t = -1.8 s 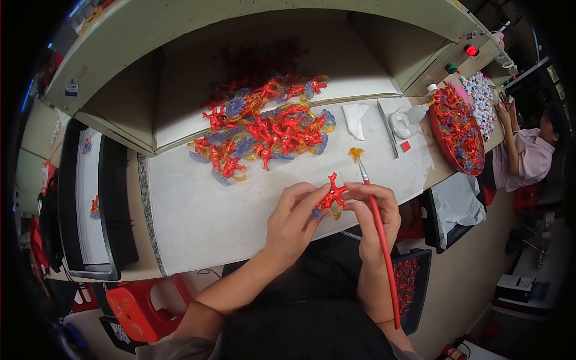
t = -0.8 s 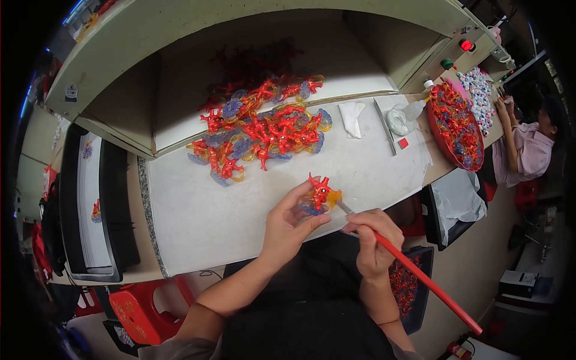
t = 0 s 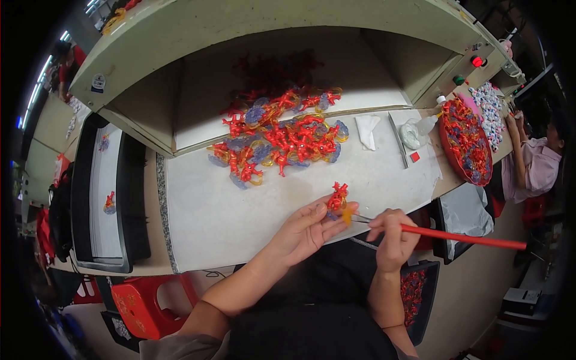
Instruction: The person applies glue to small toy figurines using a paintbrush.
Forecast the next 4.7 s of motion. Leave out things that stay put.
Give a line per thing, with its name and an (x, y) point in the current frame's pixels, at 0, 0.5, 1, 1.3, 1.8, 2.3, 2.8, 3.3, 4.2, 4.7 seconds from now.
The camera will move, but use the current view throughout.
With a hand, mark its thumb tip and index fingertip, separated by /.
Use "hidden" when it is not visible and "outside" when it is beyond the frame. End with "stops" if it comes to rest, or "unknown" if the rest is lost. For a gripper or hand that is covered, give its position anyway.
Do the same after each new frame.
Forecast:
red-handled paintbrush: (436, 234) (418, 266) (420, 264) (409, 275) (423, 226) (424, 217) (420, 228) (366, 227) (375, 163) (354, 173)
red figurine with blue base: (337, 200) (328, 198) (326, 204) (326, 199) (325, 213) (81, 185) (87, 176) stops
left hand: (323, 204)/(343, 195) (332, 220)/(321, 178) (320, 219)/(313, 182) (311, 215)/(315, 198) (315, 236)/(314, 204) (96, 204)/(72, 182) (216, 158)/(209, 127) (314, 58)/(308, 51) (271, 61)/(269, 58) (307, 72)/(306, 65)
right hand: (393, 216)/(377, 222) (369, 229)/(359, 233) (353, 232)/(348, 232) (348, 234)/(349, 236) (386, 207)/(368, 218) (406, 208)/(387, 222) (379, 215)/(364, 222) (353, 190)/(348, 179) (360, 130)/(361, 115) (341, 142)/(351, 132)

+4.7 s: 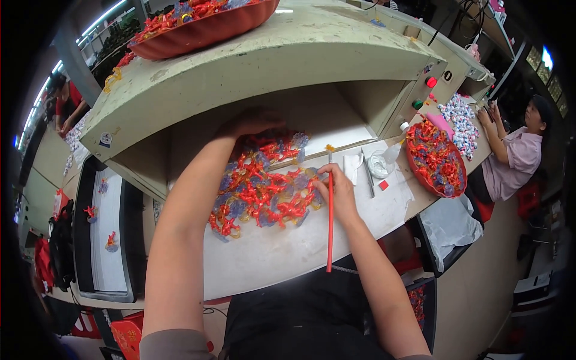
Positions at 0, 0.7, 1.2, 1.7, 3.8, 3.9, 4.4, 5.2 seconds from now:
red-handled paintbrush: (330, 209) (343, 206) (345, 211) (366, 249) (396, 288) (398, 286) (416, 273) (400, 292)
red figurine with blue base: (315, 183) (326, 174) (314, 187) (325, 258) (322, 235) (320, 234) stops
pile of red and blue figurines: (261, 182) (265, 192) (249, 186) (254, 188) stops
left hand: (282, 122)/(281, 115) (307, 157)/(309, 148) (300, 226)/(307, 214) (316, 248)/(322, 226) (318, 252)/(317, 227) (319, 253)/(314, 226) (316, 251)/(312, 224) (307, 245)/(311, 224)
right hand: (316, 183)/(324, 173) (334, 176)/(339, 167) (325, 183)/(328, 171) (331, 246)/(330, 237) (353, 265)/(344, 267) (347, 259)/(346, 260) (354, 258)/(349, 260) (362, 271)/(350, 270)

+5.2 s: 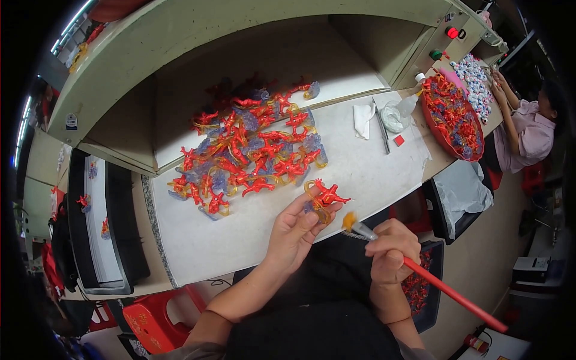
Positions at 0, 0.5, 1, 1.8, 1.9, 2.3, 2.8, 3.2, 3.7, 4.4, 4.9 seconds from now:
red-handled paintbrush: (425, 274) (417, 238) (380, 232) (436, 273) (423, 261) (433, 263) (436, 266) (411, 291) (418, 310) (423, 268) (367, 254)
red figurine with blue base: (325, 199) (326, 206) (325, 204) (324, 203) (319, 202) (323, 200) (322, 206) (324, 220) (330, 224) (326, 212) (331, 214)
left hand: (314, 213)/(317, 185) (300, 203)/(330, 198) (319, 214)/(319, 185) (321, 223)/(318, 187) (317, 221)/(316, 186) (309, 213)/(315, 187) (317, 229)/(317, 191) (329, 240)/(304, 187) (332, 235)/(302, 190) (334, 230)/(311, 185) (330, 231)/(323, 213)
right hand: (382, 249)/(366, 244) (373, 214)/(372, 202) (337, 206)/(340, 188) (373, 246)/(366, 242) (377, 228)/(370, 225) (385, 233)/(379, 225) (363, 239)/(360, 239) (369, 275)/(357, 260) (350, 304)/(352, 275) (393, 259)/(364, 250) (339, 223)/(347, 213)

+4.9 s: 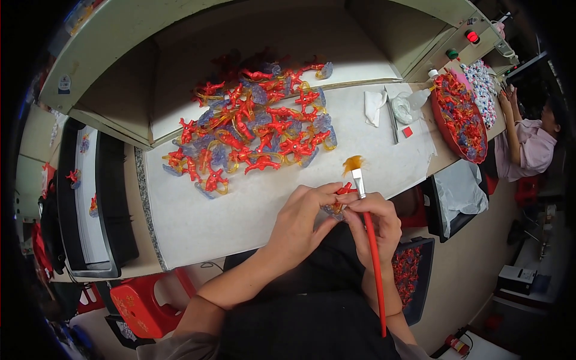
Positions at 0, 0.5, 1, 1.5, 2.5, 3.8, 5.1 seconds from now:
red-handled paintbrush: (373, 245) (375, 245) (372, 250) (418, 252) (380, 246) (417, 221) (387, 239)
red figurine with blue base: (338, 200) (339, 213) (337, 197) (326, 184) (332, 191) (51, 213) (80, 203)
red figurine with blue base: (212, 183) (212, 183) (212, 183) (212, 183) (212, 183) (212, 183) (331, 195)
left hand: (334, 218)/(331, 199) (339, 226)/(338, 203) (331, 207)/(327, 173) (330, 213)/(311, 163) (328, 214)/(314, 166) (82, 211)/(52, 204) (335, 219)/(319, 163)
right hand: (346, 210)/(356, 201) (348, 210)/(357, 204) (346, 212)/(356, 212) (384, 226)/(370, 215) (351, 201)/(363, 191) (376, 184)/(364, 180) (366, 194)/(371, 178)

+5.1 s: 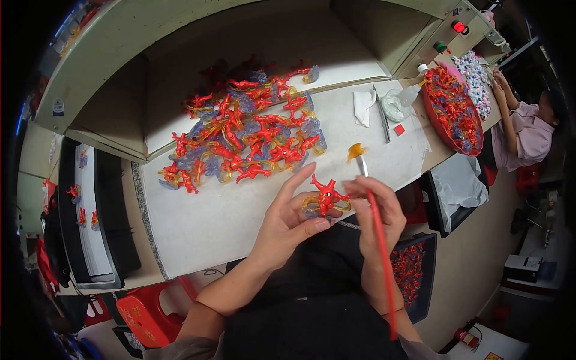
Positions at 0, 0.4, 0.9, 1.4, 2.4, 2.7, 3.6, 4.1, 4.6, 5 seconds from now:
red-handled paintbrush: (382, 239) (439, 245) (435, 271) (423, 264) (441, 249) (433, 246) (442, 252) (434, 263) (446, 256) (416, 277)
red figurine with blue base: (325, 198) (322, 200) (321, 200) (319, 200) (323, 204) (335, 210) (328, 207) stops
left hand: (328, 222)/(310, 168) (328, 225)/(318, 178) (325, 230)/(317, 181) (325, 225)/(315, 182) (328, 231)/(316, 187) (330, 228)/(326, 192) (329, 235)/(318, 179) (330, 239)/(314, 180) (326, 234)/(313, 180) (327, 232)/(313, 182)
right hand: (358, 196)/(362, 179) (372, 217)/(361, 220) (357, 238)/(356, 235) (358, 229)/(359, 227) (377, 234)/(362, 234) (382, 217)/(377, 213) (392, 216)/(382, 214) (364, 241)/(360, 240) (370, 238)/(363, 232) (354, 248)/(354, 242)

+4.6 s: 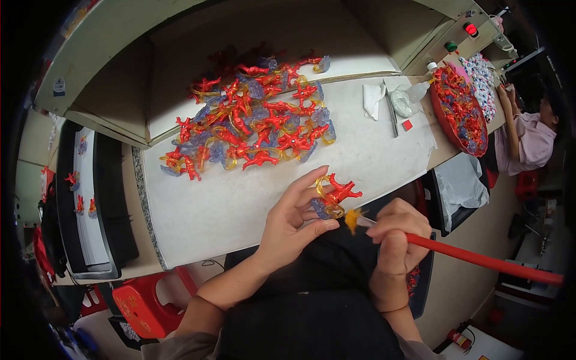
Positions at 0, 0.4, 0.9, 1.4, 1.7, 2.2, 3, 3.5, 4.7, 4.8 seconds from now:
red-handled paintbrush: (455, 251) (424, 272) (407, 273) (471, 216) (456, 239) (478, 99) (421, 195) (415, 178) (414, 176) (399, 179)
red figurine with blue base: (335, 196) (335, 197) (334, 199) (331, 187) (335, 189) (311, 190) (311, 189) (312, 187) (314, 193) (334, 189)
left hand: (333, 225)/(322, 170) (334, 224)/(322, 172) (333, 224)/(334, 181) (322, 204)/(316, 178) (325, 197)/(320, 171) (297, 169)/(312, 164) (298, 167)/(321, 165) (293, 164)/(318, 160) (292, 169)/(309, 172) (313, 162)/(329, 169)
right hand: (381, 230)/(373, 225) (364, 240)/(363, 234) (353, 243)/(346, 223) (441, 173)/(429, 163) (400, 212)/(388, 208) (434, 95)/(425, 103) (357, 180)/(342, 188) (366, 167)/(351, 173) (374, 168)/(358, 181) (380, 170)/(365, 180)

